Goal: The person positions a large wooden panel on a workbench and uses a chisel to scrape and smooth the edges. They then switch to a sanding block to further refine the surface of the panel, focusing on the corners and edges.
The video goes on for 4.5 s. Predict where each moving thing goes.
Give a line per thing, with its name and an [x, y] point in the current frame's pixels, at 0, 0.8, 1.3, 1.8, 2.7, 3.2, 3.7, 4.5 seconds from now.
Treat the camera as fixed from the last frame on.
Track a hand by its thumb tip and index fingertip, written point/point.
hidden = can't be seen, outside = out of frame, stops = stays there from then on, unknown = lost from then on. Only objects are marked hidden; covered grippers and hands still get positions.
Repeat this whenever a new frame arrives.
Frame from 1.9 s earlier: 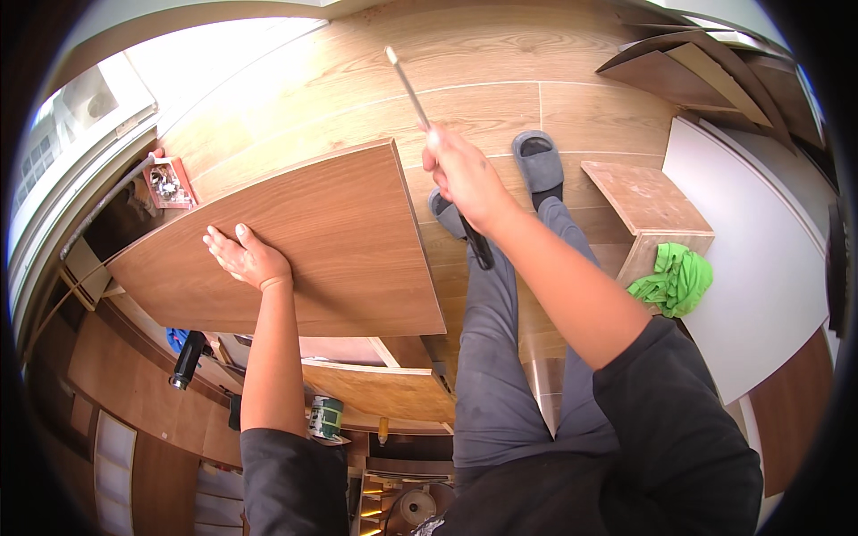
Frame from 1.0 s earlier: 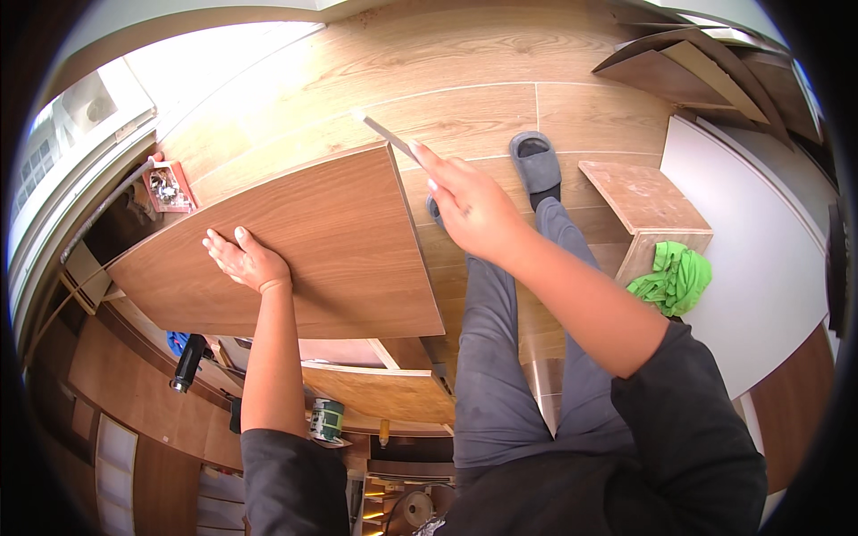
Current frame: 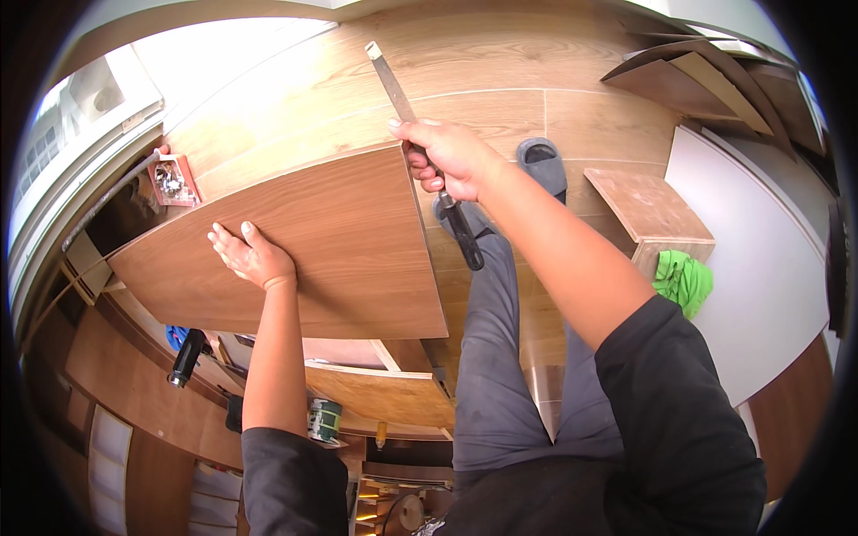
large brown wood-grain panel: [302, 249] [286, 254] [286, 263] [286, 264] [286, 260] hidden hidden [288, 257]
metal file with black handle: [428, 157] [436, 154] [462, 151] [460, 159] [427, 153] [443, 152] [482, 154] [452, 223]
right hand: [391, 127]/[411, 146] [399, 134]/[415, 145] [457, 151]/[436, 134] [452, 157]/[432, 138] [386, 127]/[404, 143] [413, 139]/[423, 147] [459, 139]/[458, 152] [400, 230]/[414, 146]

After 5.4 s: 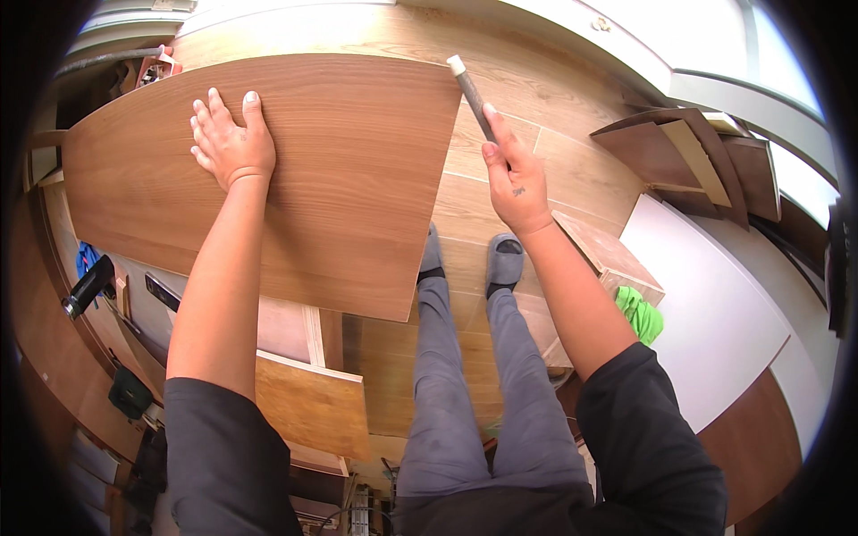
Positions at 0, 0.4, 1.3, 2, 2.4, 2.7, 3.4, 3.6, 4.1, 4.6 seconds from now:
metal file with black handle: [501, 155] [500, 134] [505, 121] [482, 153] [513, 140] [503, 174] [495, 126] [502, 157] [502, 145] [491, 105]
right hand: [487, 147]/[489, 108] [487, 125]/[483, 92] [492, 100]/[478, 76] [465, 71]/[453, 116] [501, 110]/[487, 122] [488, 154]/[489, 176] [477, 107]/[486, 136] [481, 133]/[490, 157] [482, 121]/[489, 149] [476, 86]/[478, 113]

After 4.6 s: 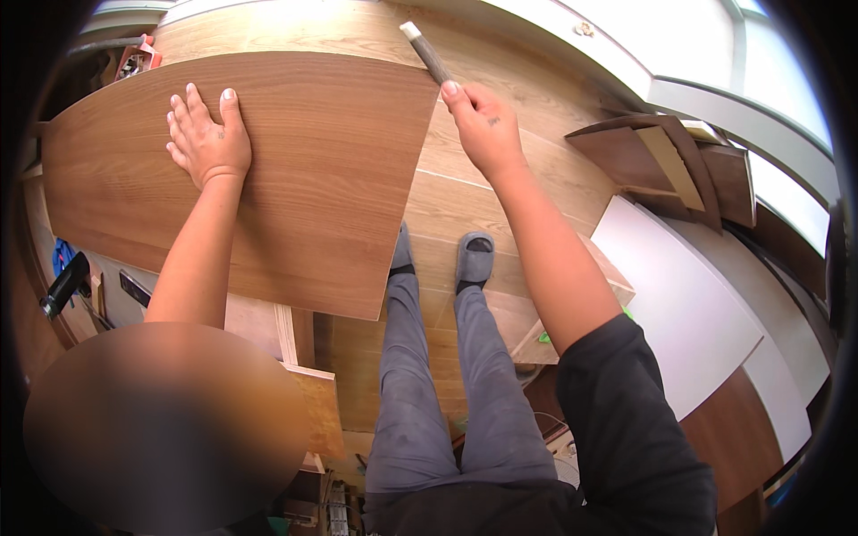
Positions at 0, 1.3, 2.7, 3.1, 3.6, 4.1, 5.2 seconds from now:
metal file with black handle: [464, 109] [466, 148] [470, 121] [461, 214] [455, 224] [451, 212] [457, 175]
right hand: [449, 89]/[450, 115] [419, 113]/[451, 131] [456, 98]/[450, 124] [445, 200]/[449, 213] [436, 204]/[445, 226] [433, 185]/[445, 214] [439, 155]/[452, 188]

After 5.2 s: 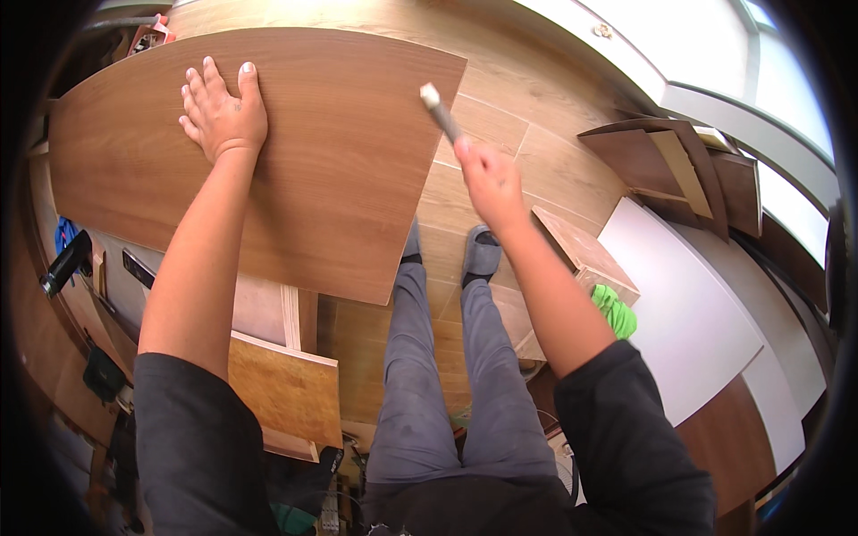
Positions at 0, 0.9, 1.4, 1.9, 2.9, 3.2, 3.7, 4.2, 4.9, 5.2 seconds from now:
large brown wood-grain panel: hidden [253, 158] [251, 155] [251, 167] [253, 183] stops
metal file with black handle: [476, 163] [472, 186] [507, 134] [467, 238] [456, 197] [458, 183] [456, 170] [461, 197] [470, 136] [457, 195]
right hand: [460, 142]/[470, 176] [458, 149]/[465, 183] [493, 106]/[487, 113] [451, 221]/[459, 235] [439, 184]/[450, 205] [440, 176]/[448, 201] [442, 162]/[443, 183] [446, 170]/[449, 189] [451, 119]/[451, 146] [439, 175]/[447, 198]

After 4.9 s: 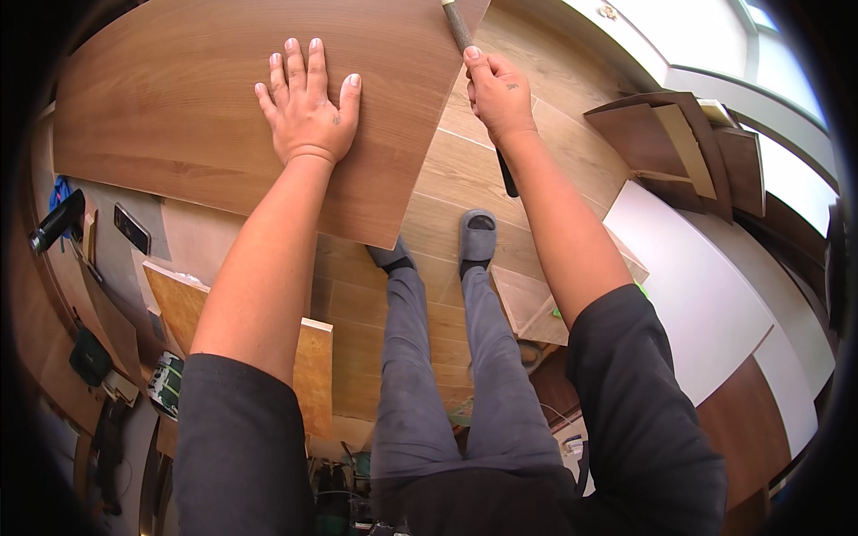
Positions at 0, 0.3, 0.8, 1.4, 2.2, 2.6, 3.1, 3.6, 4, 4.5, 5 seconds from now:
large brown wood-grain panel: [265, 107] [264, 110] hidden hidden [272, 99] [271, 100] [269, 101] [267, 106] [265, 110] [263, 115] [256, 137]
metal file with black handle: [484, 80] [470, 137] [468, 205] [457, 219] [454, 205] [454, 195] [457, 138] [459, 232] [464, 216] [452, 246] [439, 247]
right hand: [466, 63]/[465, 92] [454, 115]/[459, 142] [452, 185]/[458, 206] [440, 189]/[447, 208] [438, 173]/[447, 195] [441, 155]/[444, 178] [447, 115]/[451, 144] [444, 216]/[443, 222] [448, 201]/[445, 201] [433, 232]/[440, 243] [423, 231]/[425, 246]

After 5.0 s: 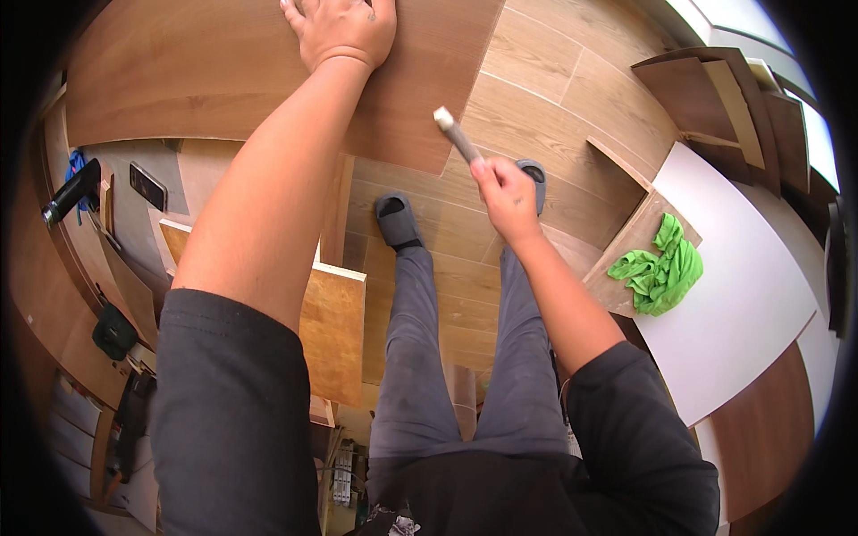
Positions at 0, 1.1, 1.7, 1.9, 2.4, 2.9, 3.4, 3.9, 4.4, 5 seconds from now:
large brown wood-grain panel: [282, 58] [280, 67] [281, 62] [282, 61] [283, 62] [285, 63] [283, 70] [285, 79] [289, 83] hidden
metal file with black handle: [492, 182] [484, 192] [501, 106] [485, 181] [493, 149] [509, 128] [492, 211] [497, 206] [484, 200] [498, 210]
right hand: [475, 163]/[476, 182] [469, 163]/[477, 187] [483, 94]/[489, 126] [471, 146]/[480, 174] [480, 122]/[489, 150] [491, 113]/[498, 143] [473, 195]/[480, 208] [480, 189]/[484, 205] [464, 182]/[473, 195] [480, 193]/[484, 211]

